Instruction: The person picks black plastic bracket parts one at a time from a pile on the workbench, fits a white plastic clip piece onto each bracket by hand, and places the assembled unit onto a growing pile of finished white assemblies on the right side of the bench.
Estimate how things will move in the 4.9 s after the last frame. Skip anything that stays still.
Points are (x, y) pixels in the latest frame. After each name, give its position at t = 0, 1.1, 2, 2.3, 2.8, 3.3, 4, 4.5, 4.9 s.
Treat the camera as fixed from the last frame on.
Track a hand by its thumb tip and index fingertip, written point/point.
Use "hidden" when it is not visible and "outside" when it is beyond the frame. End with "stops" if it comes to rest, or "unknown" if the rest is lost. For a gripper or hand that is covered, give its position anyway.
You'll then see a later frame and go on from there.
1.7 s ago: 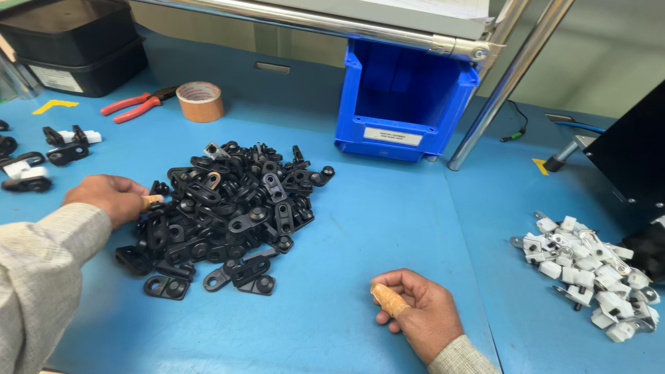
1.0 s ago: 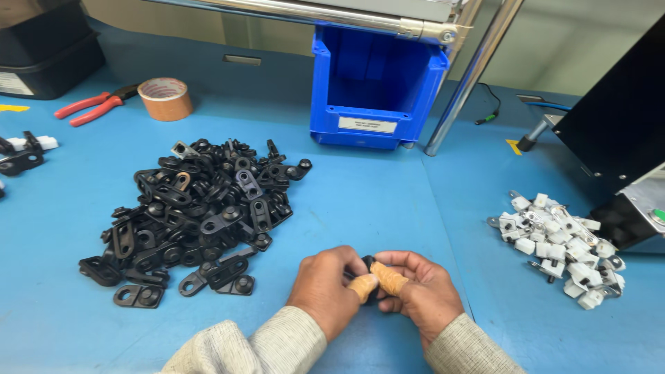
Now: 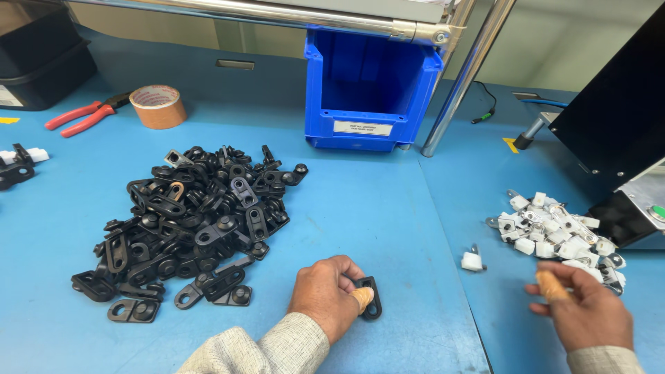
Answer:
black plastic bracket: (369, 298) (373, 299) (384, 294) (380, 295) (380, 296) (379, 288) (372, 264) (366, 270) (361, 262)
white clip with metal tab: (473, 261) (430, 268) (390, 268) (383, 273) (379, 277) (380, 266) (383, 252) (378, 261) (364, 261)
left hand: (368, 298)/(359, 284) (367, 293)/(358, 289) (368, 284)/(361, 285) (367, 277)/(365, 289) (369, 270)/(364, 278) (376, 288)/(366, 295) (376, 272)/(363, 256) (382, 291)/(372, 256) (367, 278)/(368, 246)
right hand: (546, 286)/(536, 265) (430, 282)/(434, 252) (388, 279)/(396, 261) (389, 285)/(390, 264) (385, 287)/(382, 266) (386, 276)/(378, 258) (386, 262)/(382, 238) (377, 266)/(377, 258) (382, 264)/(376, 265)

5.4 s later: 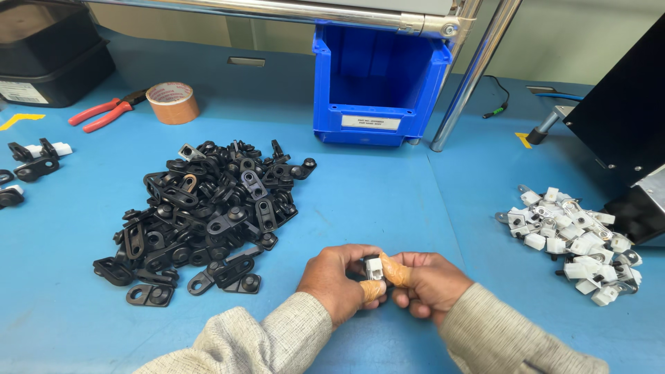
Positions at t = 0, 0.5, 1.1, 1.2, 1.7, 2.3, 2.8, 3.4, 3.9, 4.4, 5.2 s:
black plastic bracket: (371, 267) (373, 270) (368, 263) (368, 264) (363, 264) (376, 281) (381, 284) (383, 267) (380, 261) (380, 257) (375, 250)
white clip with metal tab: (374, 268) (367, 266) (365, 259) (366, 261) (364, 264) (378, 280) (381, 281) (383, 271) (381, 263) (381, 257) (375, 254)
left hand: (380, 288)/(382, 254) (378, 281)/(374, 249) (376, 273)/(369, 248) (376, 278)/(370, 251) (374, 276)/(366, 253) (377, 277)/(371, 268) (385, 280)/(379, 271) (382, 271)/(377, 269) (382, 266)/(376, 268) (376, 261)/(375, 263) (375, 252)/(374, 260)
right hand: (385, 266)/(384, 275) (388, 275)/(381, 271) (394, 252)/(382, 273) (382, 268)/(375, 271) (389, 278)/(374, 269) (389, 272)/(380, 274) (392, 266)/(388, 270) (402, 244)/(392, 265) (405, 238)/(392, 257) (409, 264)/(396, 247) (389, 255)/(384, 259)

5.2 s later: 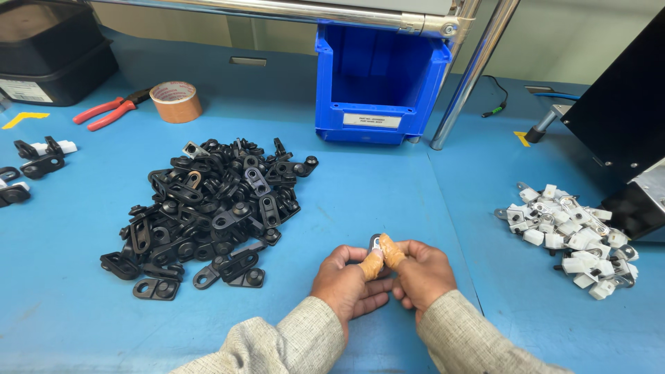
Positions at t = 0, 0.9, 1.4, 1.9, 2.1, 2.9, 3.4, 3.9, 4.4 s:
black plastic bracket: (376, 246) (380, 245) (373, 257) (126, 191) (14, 181) (76, 156) stops
white clip with metal tab: (376, 249) (379, 246) (379, 254) (112, 181) (30, 174) (75, 166) stops
black plastic bracket: (140, 235) (140, 235) (140, 235) (140, 235) (140, 235) (281, 256) (353, 266) (366, 278) (365, 281)
white clip with metal tab: hidden hidden hidden hidden hidden (526, 263) (443, 256) (448, 265) (453, 252)
white clip with metal tab: hidden hidden hidden hidden hidden (555, 279) (534, 272) (507, 264) (507, 264)
left hand: (376, 249)/(375, 257) (377, 246)/(376, 253) (381, 268)/(369, 251) (121, 191)/(102, 172) (69, 182)/(27, 151) (147, 220)/(115, 197) (352, 257)/(347, 248) (357, 271)/(349, 266) (360, 276)/(346, 272)
right hand: (390, 252)/(384, 256) (415, 267)/(401, 231) (397, 253)/(389, 245) (387, 262)/(381, 266) (383, 271)/(377, 270) (536, 284)/(558, 266) (461, 259)/(452, 240) (433, 273)/(441, 253) (456, 268)/(461, 233)

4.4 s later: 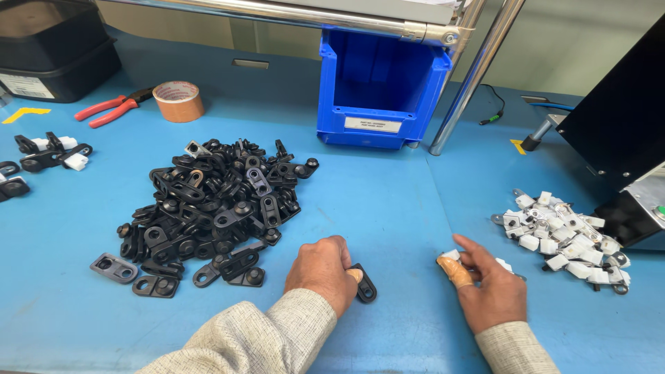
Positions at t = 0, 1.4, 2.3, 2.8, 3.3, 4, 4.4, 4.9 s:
black plastic bracket: (363, 284) (383, 287) (390, 286) (385, 281) (383, 265) (385, 281) (383, 285) (379, 284)
white clip with metal tab: (450, 257) (390, 271) (390, 266) (392, 261) (393, 251) (391, 263) (389, 266) (386, 265)
left hand: (358, 278)/(344, 274) (373, 278)/(370, 288) (377, 263)/(371, 265) (385, 275)/(377, 287) (383, 268)/(375, 275) (379, 270)/(376, 287) (385, 276)/(372, 290) (375, 271)/(370, 285)
right hand: (452, 273)/(458, 238) (396, 284)/(398, 261) (393, 279)/(396, 255) (392, 266)/(388, 254) (395, 260)/(391, 239) (390, 270)/(387, 255) stops

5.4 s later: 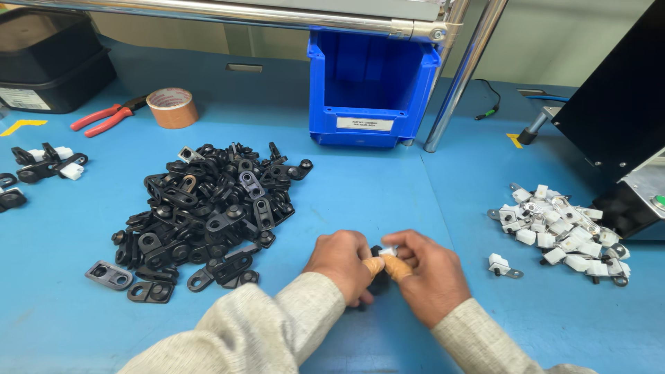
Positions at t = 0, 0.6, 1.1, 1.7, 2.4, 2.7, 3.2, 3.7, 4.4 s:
black plastic bracket: (378, 270) (375, 261) (368, 254) (372, 274) (369, 260) (372, 265) (370, 266) (386, 257) (385, 250)
white clip with metal tab: (388, 252) (389, 250) (377, 252) (369, 270) (370, 261) (367, 260) (370, 264) (384, 259) (385, 251)
left hand: (374, 265)/(365, 266) (381, 271)/(378, 248) (384, 272)/(377, 240) (375, 287)/(375, 259) (376, 276)/(371, 253) (377, 267)/(368, 252) (383, 274)/(370, 258) (377, 256)/(382, 265) (377, 251)/(379, 260)
right hand: (390, 264)/(385, 241) (392, 260)/(391, 248) (385, 252)/(385, 242) (396, 283)/(382, 270) (387, 276)/(380, 271) (400, 249)/(383, 272) (393, 275)/(386, 277) (412, 238)/(397, 254) (400, 245)/(390, 258)

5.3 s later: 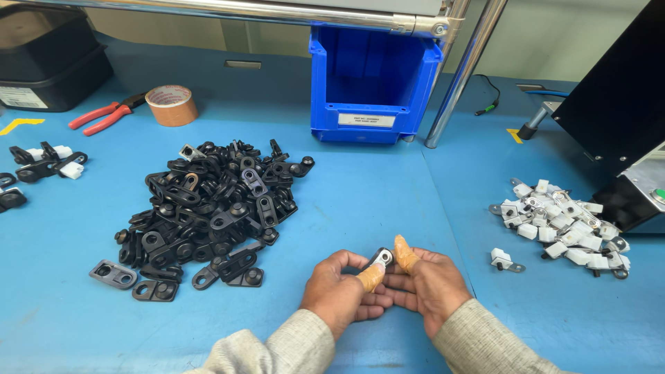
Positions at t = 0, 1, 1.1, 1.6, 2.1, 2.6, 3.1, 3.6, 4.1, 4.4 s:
black plastic bracket: (379, 261) (378, 262) (380, 262) (377, 263) (379, 254) (376, 250) (362, 246) (88, 215) (68, 193) (68, 193)
white clip with metal tab: (382, 260) (380, 264) (381, 264) (377, 263) (381, 253) (374, 250) (367, 242) (75, 203) (69, 182) (69, 182)
white clip with metal tab: (502, 259) (502, 259) (502, 259) (502, 259) (502, 259) (502, 259) (502, 259) (510, 266) (522, 276) (497, 267)
left hand: (377, 266)/(374, 270) (378, 269)/(370, 273) (375, 269)/(368, 272) (369, 263)/(367, 272) (376, 262)/(372, 261) (368, 251)/(368, 256) (362, 252)/(358, 237) (70, 212)/(73, 198) (99, 243)/(86, 235) (103, 283)/(93, 272)
right hand: (397, 244)/(387, 256) (395, 244)/(391, 255) (403, 251)/(387, 255) (390, 297)/(386, 271) (415, 259)/(400, 250) (399, 265)/(402, 225) (389, 254)/(382, 243) (516, 266)/(520, 246) (519, 290)/(528, 266) (493, 271)/(505, 256)

